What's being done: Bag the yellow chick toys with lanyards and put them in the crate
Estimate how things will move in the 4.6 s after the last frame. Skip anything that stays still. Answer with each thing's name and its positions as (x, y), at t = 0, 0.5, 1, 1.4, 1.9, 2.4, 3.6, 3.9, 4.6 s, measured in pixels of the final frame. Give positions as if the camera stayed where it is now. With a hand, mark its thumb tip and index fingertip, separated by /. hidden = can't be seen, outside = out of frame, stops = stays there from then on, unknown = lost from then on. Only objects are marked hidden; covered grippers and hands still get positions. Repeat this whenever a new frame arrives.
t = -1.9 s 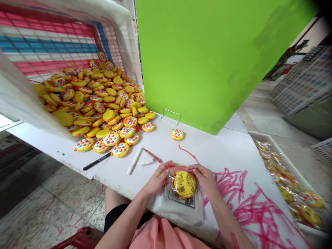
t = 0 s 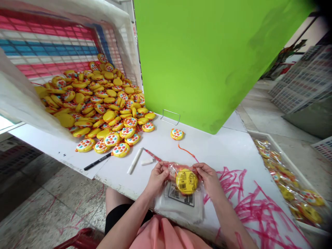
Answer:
yellow chick toy in clear bag: (186, 181) (291, 156) hidden hidden hidden hidden hidden hidden hidden
yellow chick toy with lanyard: (177, 134) (177, 134) (174, 133) (186, 143) (210, 156) (187, 177) (185, 190) (187, 191) (188, 192)
left hand: (168, 169)/(168, 165) (180, 182)/(184, 180) (185, 188)/(186, 175) (186, 188)/(186, 177) (185, 174)/(184, 172) (182, 174)/(186, 173) (175, 167)/(176, 170) (176, 169)/(180, 167) (178, 171)/(183, 169)
right hand: (196, 168)/(194, 166) (237, 151)/(241, 145) (170, 140)/(172, 131) (188, 147)/(187, 135) (212, 153)/(213, 149) (190, 167)/(188, 170) (189, 169)/(184, 161) (184, 167)/(180, 158) (206, 158)/(209, 153)

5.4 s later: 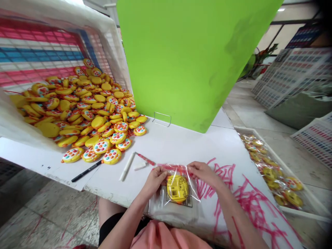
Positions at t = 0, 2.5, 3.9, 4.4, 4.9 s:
yellow chick toy with lanyard: (177, 188) (183, 180) hidden (293, 124) hidden
clear plastic bag with red strip: (176, 187) (183, 180) hidden (319, 128) hidden
left hand: (170, 172)/(168, 174) (170, 171)/(165, 167) unknown

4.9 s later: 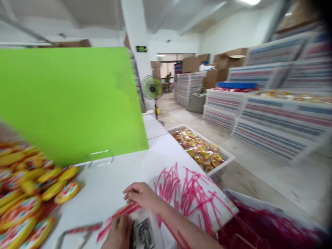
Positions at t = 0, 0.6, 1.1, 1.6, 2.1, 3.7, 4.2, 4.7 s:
yellow chick toy with lanyard: (21, 212) (21, 212) (21, 212) outside outside (124, 235) stops
yellow chick toy with lanyard: (37, 234) (37, 234) (37, 234) outside (55, 248) stops
left hand: (131, 219)/(133, 219) (126, 229)/(127, 217) outside (32, 227)/(14, 230) (32, 232)/(30, 230) outside unknown
right hand: (128, 195)/(125, 194) (116, 215)/(117, 209) (118, 216)/(121, 211) unknown

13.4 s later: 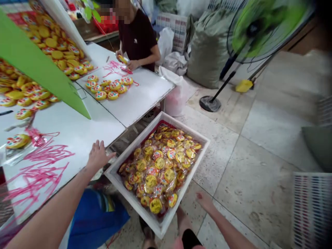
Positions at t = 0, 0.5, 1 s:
left hand: (113, 152)/(102, 141) (115, 141)/(111, 131) (115, 143)/(112, 130)
right hand: (195, 198)/(193, 193) (176, 166)/(181, 155) (161, 136)/(165, 132)

